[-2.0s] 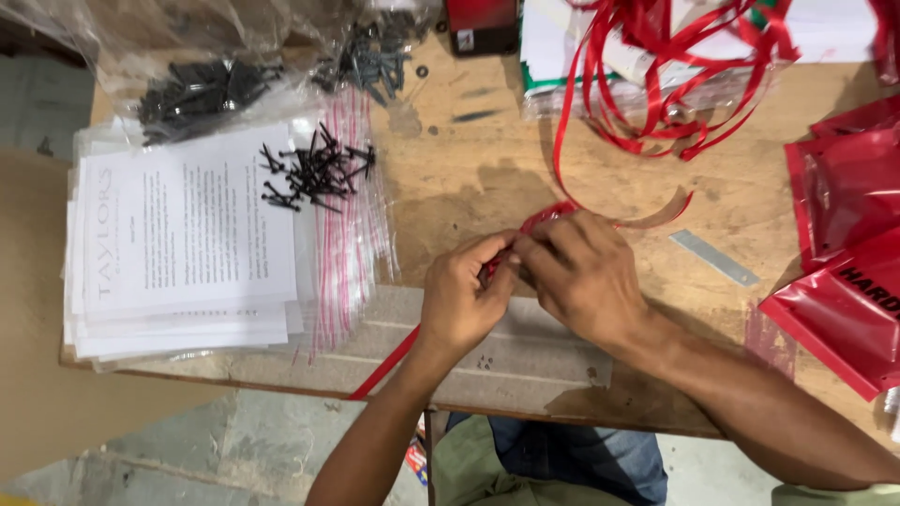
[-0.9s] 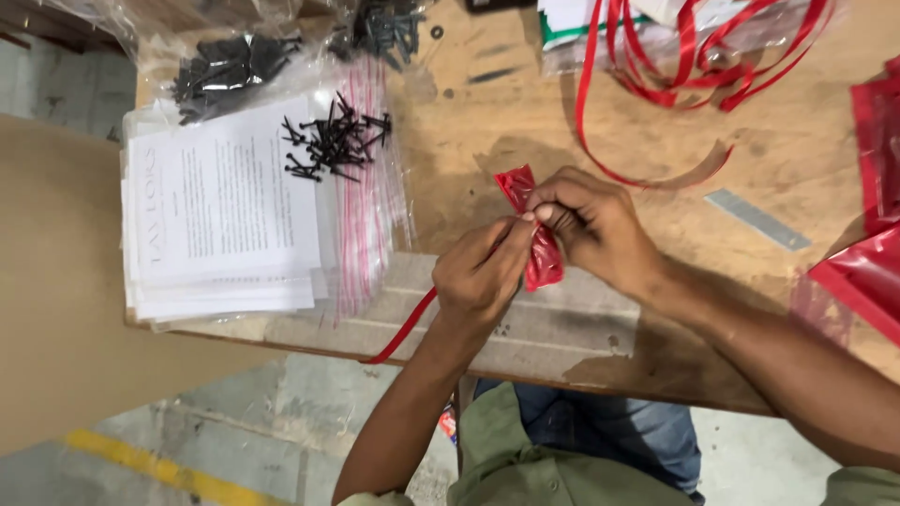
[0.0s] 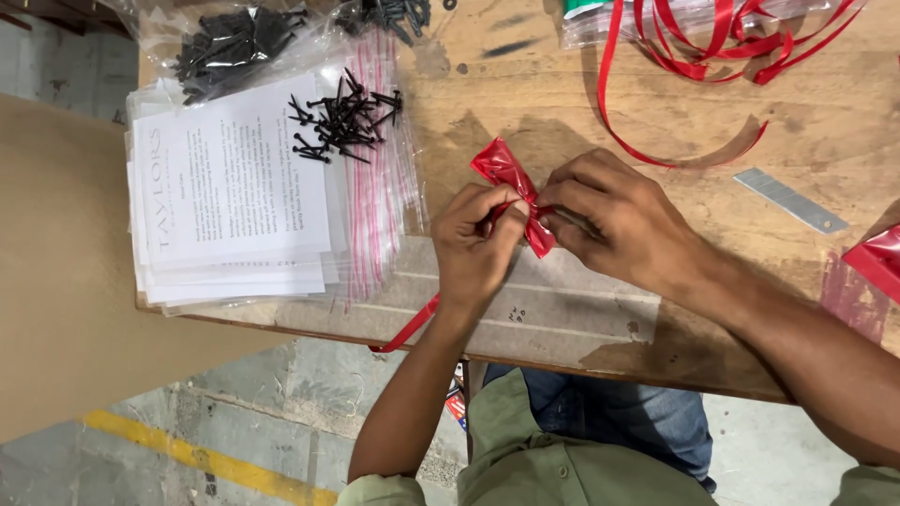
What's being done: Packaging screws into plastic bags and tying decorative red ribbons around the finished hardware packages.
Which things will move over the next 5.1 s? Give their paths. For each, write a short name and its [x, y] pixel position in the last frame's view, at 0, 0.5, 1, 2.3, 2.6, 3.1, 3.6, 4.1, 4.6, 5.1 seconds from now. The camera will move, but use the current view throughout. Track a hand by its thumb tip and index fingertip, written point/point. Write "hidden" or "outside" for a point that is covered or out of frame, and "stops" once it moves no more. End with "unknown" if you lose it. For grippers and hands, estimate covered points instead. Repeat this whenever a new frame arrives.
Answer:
small red plastic packet: [517, 198] [519, 200] [516, 191] [527, 83] stops
red ribbon strip: [412, 326] [397, 341] [394, 343] [492, 187] [512, 237] [512, 295] [500, 334] [485, 309] [518, 331] [511, 333]
metal cutter blade: [790, 201] [790, 201] [790, 201] hidden [735, 299] [699, 390] [535, 400] [493, 414] hidden hidden
left hand: [522, 207]/[520, 195] [518, 203]/[522, 197] [505, 205]/[510, 197] [463, 298]/[461, 282] [503, 361]/[499, 340] [483, 427]/[479, 407] [511, 479]/[472, 407] [466, 452]/[397, 424] [542, 504]/[528, 425] [571, 498]/[558, 471]
right hand: [556, 228]/[542, 199] [542, 230]/[541, 204] [555, 202]/[560, 189] [714, 204]/[733, 160] [703, 365]/[769, 293] [737, 438]/[727, 409] [565, 414]/[558, 396] [522, 410]/[513, 400] [570, 485]/[559, 472] [595, 469]/[590, 450]

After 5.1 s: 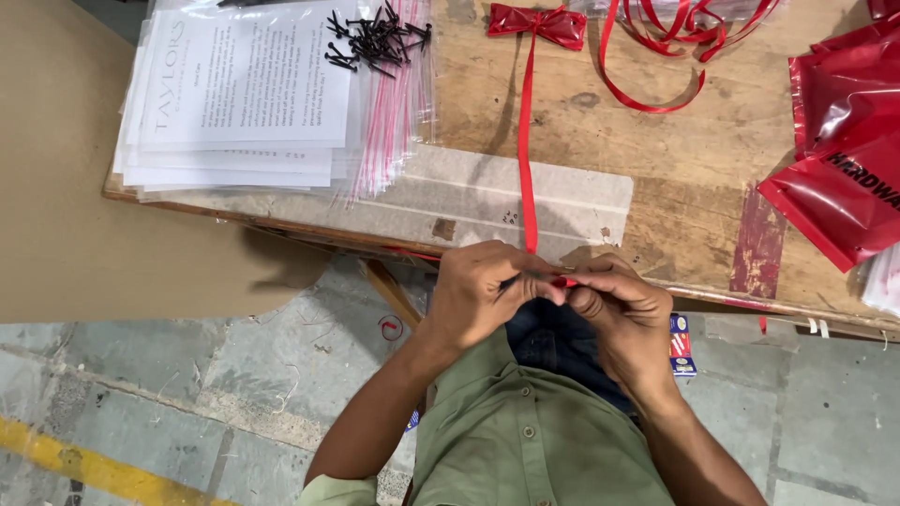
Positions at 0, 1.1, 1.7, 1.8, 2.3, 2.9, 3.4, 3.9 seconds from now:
small red plastic packet: [537, 25] hidden hidden hidden hidden [514, 12] outside hidden
red ribbon strip: [525, 148] [510, 164] [525, 165] [529, 164] [516, 154] [503, 135] [595, 35] outside
long red ribbon length: hidden hidden [396, 277] [402, 275] [370, 273] [375, 254] [370, 248] [372, 240]
metal cutter blade: hidden [560, 256] [619, 261] [618, 250] [642, 205] [576, 170] stops
left hand: [558, 295]/[550, 269] [556, 279]/[547, 273] [547, 286]/[542, 281] [546, 289]/[541, 285] [508, 315]/[494, 243] [493, 284]/[486, 239] [485, 268]/[479, 227] [485, 267]/[481, 231]
right hand: [571, 298]/[570, 276] [574, 277]/[574, 268] [629, 272]/[632, 273] [636, 264]/[645, 270] [659, 233]/[664, 226] [536, 47]/[536, 1] outside outside

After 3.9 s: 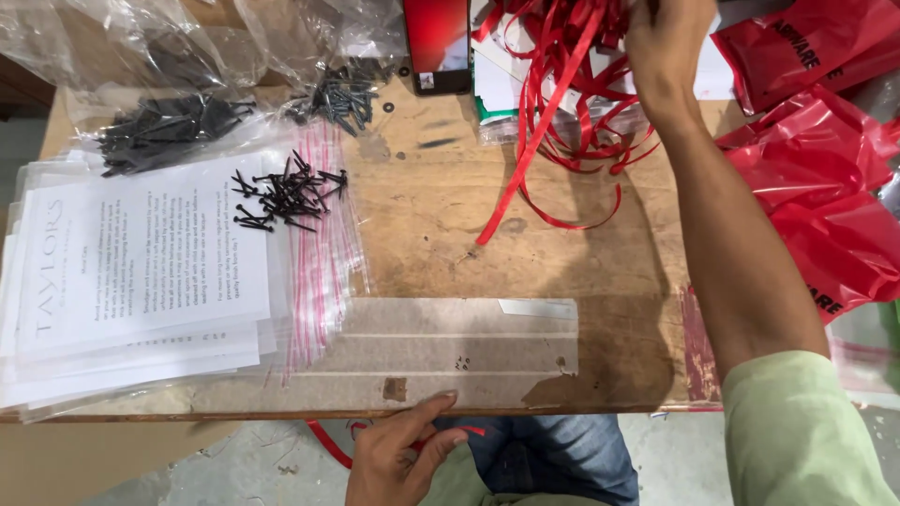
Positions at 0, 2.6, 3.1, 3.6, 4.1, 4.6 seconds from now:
red ribbon strip: [541, 126] [515, 190] stops
bunch of black screws: hidden hidden hidden hidden [346, 221] [474, 299]
left hand: [463, 440]/[450, 397] [396, 363]/[398, 340] [443, 332]/[427, 296] [430, 339]/[415, 310] [405, 341]/[390, 316] [438, 323]/[427, 291]
right hand: [652, 5]/outside [585, 277]/[567, 256] [618, 434]/[605, 351] [527, 314]/[511, 267] [360, 228]/[346, 215] [474, 315]/[457, 293]

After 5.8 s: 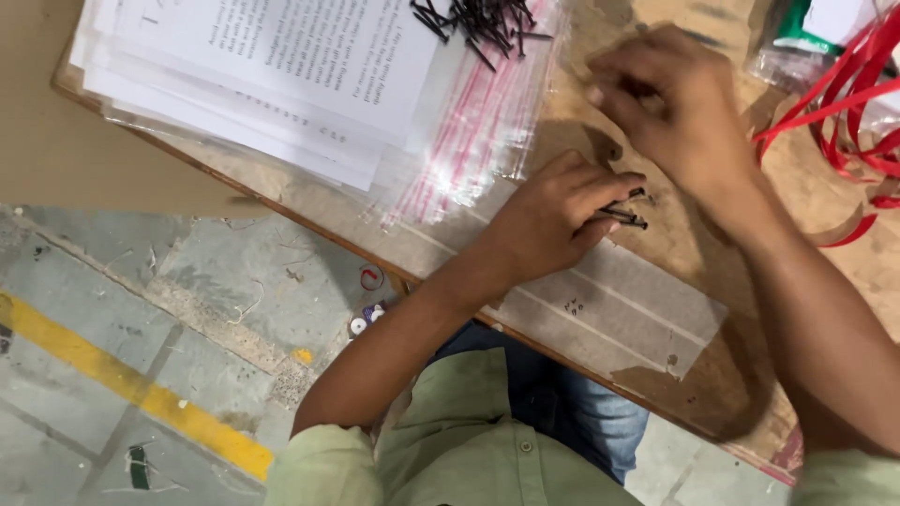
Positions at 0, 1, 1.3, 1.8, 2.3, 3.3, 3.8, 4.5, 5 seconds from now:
bunch of black screws: [623, 214] [628, 215] [627, 214] [628, 214] [629, 212] [626, 209] [624, 210] [624, 210] [645, 230]
pair of black screws: hidden [619, 90] [612, 105] [644, 152] [616, 177] hidden hidden hidden hidden
left hand: [613, 226]/[642, 178] [618, 228]/[644, 178] [618, 226]/[645, 176] [615, 220]/[640, 169] [589, 173]/[602, 155] [588, 173]/[600, 158] [590, 174]/[602, 159] [593, 175]/[605, 160] [623, 247]/[639, 205]
right hand: [598, 97]/[597, 68] [642, 101]/[635, 51] [640, 108]/[636, 84] [672, 164]/[661, 136] [640, 188]/[623, 167] [640, 258]/[632, 173] [642, 244]/[629, 189] [631, 241]/[625, 193] [657, 244]/[647, 208]

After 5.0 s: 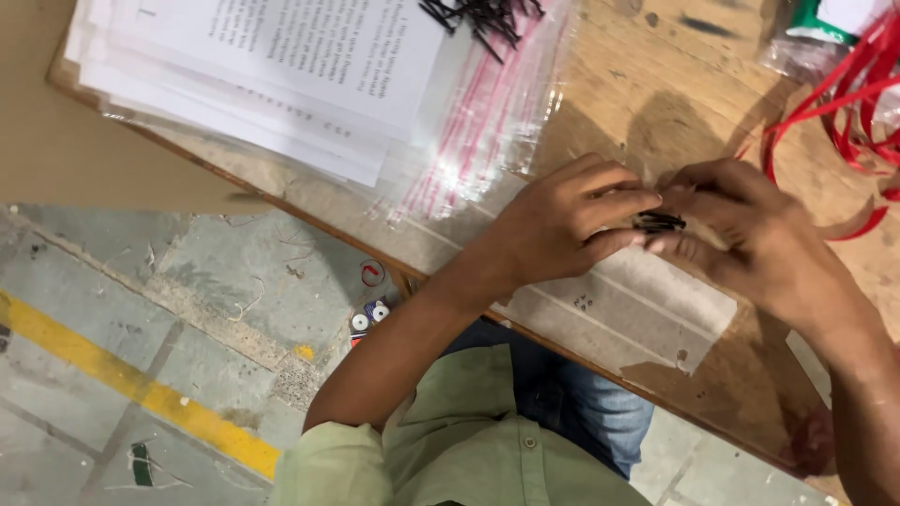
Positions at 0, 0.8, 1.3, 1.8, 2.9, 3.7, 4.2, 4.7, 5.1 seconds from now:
bunch of black screws: hidden [537, 74] [594, 125] [598, 130] [604, 111] [597, 119] stops
single black screw: hidden [512, 64] [512, 64] [530, 82] [576, 129] stops
left hand: [637, 240]/[656, 197] [488, 118]/[499, 85] [495, 69]/[504, 25] [509, 68]/[518, 58] [565, 115]/[584, 90] [579, 139]/[589, 110] [575, 139]/[579, 117] [580, 137]/[598, 77] [580, 139]/[593, 70]
right hand: [672, 237]/[662, 200] [562, 95]/[561, 73] [615, 130]/[606, 109] [613, 138]/[604, 117] [622, 125]/[621, 103] [610, 95]/[611, 73] [579, 19]/[577, 5] [621, 104]/[610, 86] [621, 124]/[607, 86]

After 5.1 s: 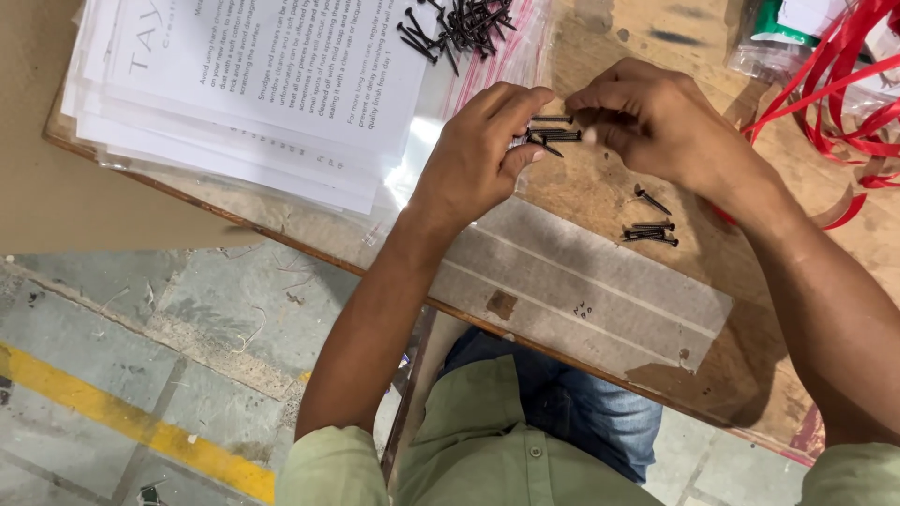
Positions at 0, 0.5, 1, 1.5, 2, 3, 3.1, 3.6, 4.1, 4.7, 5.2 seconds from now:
bunch of black screws: [555, 134] [550, 134] [555, 134] [559, 134] [645, 200] stops
few black screws: hidden hidden hidden hidden hidden [475, 25] [473, 23] [482, 11] [515, 3] [624, 150] [616, 155]
left hand: [549, 155]/[555, 91] [550, 157]/[555, 95] [550, 156]/[555, 96] [539, 121]/[558, 78] [534, 119]/[550, 77] [433, 80]/[437, 62] [432, 81]/[437, 62] [435, 83]/[438, 65] [509, 115]/[511, 65] [515, 102]/[509, 72] [514, 100]/[508, 71]
right hand: [587, 139]/[570, 105] [574, 136]/[563, 110] [574, 129]/[564, 109] [577, 145]/[569, 122] [682, 205]/[644, 183] [491, 33]/[478, 11] [492, 27]/[479, 8] [503, 4]/outside outside [653, 152]/[645, 136] [639, 160]/[633, 133]

